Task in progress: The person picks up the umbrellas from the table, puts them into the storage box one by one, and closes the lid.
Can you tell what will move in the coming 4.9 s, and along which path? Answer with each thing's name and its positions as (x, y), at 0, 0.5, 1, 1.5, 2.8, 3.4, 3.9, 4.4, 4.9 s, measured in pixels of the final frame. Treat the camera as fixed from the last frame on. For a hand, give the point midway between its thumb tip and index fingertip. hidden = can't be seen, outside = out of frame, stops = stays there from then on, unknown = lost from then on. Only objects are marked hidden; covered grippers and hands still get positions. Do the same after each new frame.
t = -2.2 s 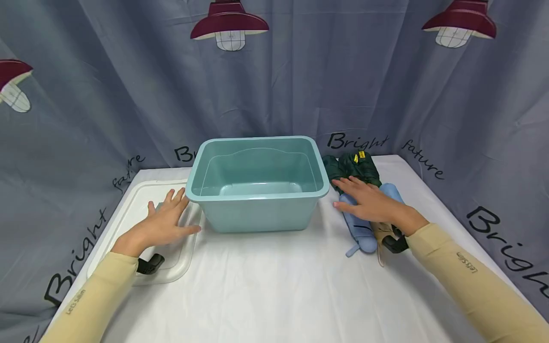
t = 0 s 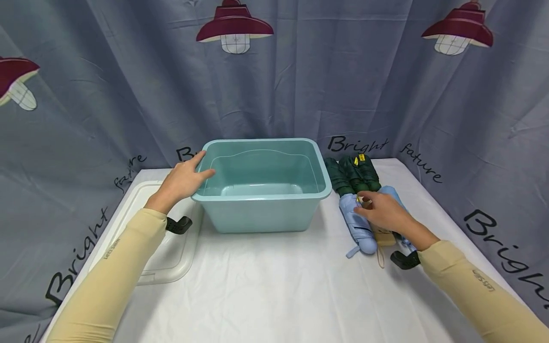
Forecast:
periwinkle folded umbrella with yellow tag: (358, 224) (358, 224) (355, 224) (354, 225) (350, 224) (350, 211) (349, 191) (343, 169) (321, 151)
right hand: (362, 203) (361, 204) (360, 207) (355, 207) (348, 203) (347, 190) (347, 169) (342, 147) (318, 130)

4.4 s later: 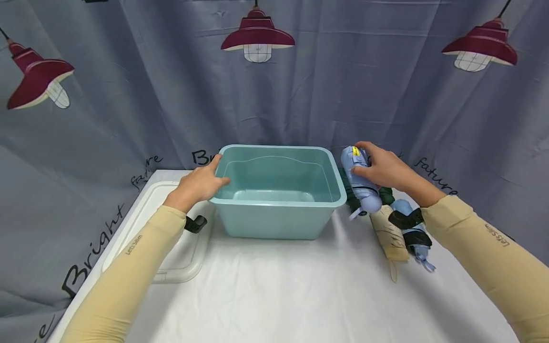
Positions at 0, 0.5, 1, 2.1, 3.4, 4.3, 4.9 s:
periwinkle folded umbrella with yellow tag: (360, 179) (339, 160) (310, 160) (266, 181) (245, 196) stops
right hand: (359, 158) (336, 139) (306, 143) (265, 177) (245, 190) (240, 187) (244, 184)

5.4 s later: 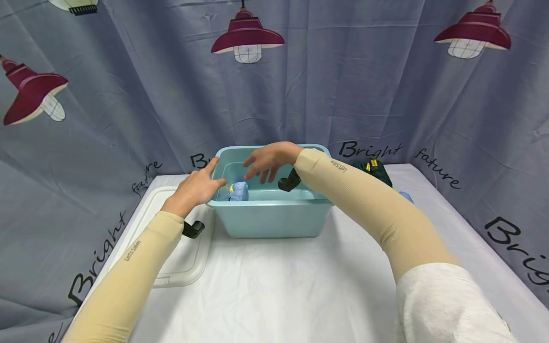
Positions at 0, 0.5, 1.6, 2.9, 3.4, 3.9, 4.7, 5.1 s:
right hand: (251, 173) (274, 167) (325, 166) (385, 189) (395, 199) (390, 203) stops

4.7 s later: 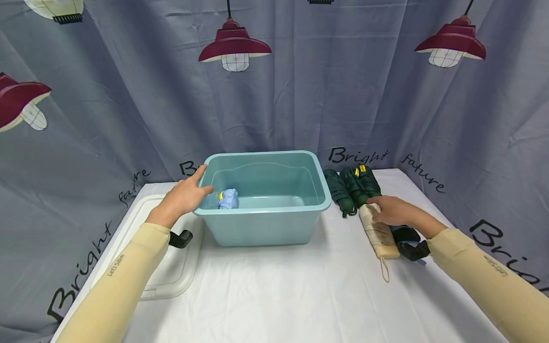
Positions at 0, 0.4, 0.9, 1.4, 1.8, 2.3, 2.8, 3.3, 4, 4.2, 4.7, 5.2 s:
beige folded umbrella: (377, 231) (375, 231) (374, 229) (373, 229) (372, 229) (370, 230) (370, 230) (372, 224) (360, 202) (355, 191) (341, 169) (314, 162)
right hand: (378, 210) (379, 211) (374, 210) (372, 209) (371, 213) (367, 212) (368, 211) (371, 205) (358, 181) (354, 172) (338, 149) (313, 142)

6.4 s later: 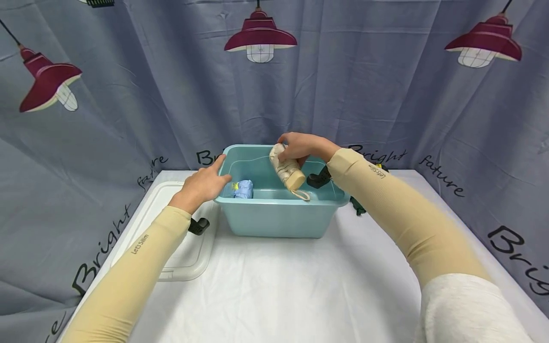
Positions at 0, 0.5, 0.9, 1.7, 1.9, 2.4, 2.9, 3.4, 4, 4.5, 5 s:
beige folded umbrella: (287, 167) (276, 179) (271, 186) (262, 192) (260, 194) (256, 192) (260, 192) stops
right hand: (284, 153) (274, 169) (272, 184) (263, 195) (262, 197) (263, 193) (262, 187) (267, 181) (287, 171) (312, 164) (342, 165)

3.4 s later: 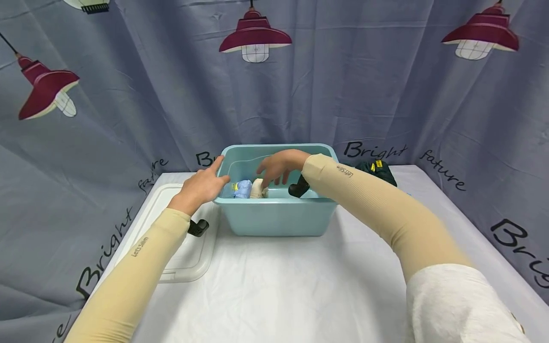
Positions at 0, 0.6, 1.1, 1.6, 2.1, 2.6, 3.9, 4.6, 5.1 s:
blue and black folded umbrella: (406, 211) (406, 211) (406, 211) (406, 211) (406, 211) (406, 211) (406, 211) (418, 219) (418, 221)
right hand: (265, 180) (285, 170) (309, 162) (339, 162) (367, 164) (384, 173) (404, 193) (408, 202) (409, 205)

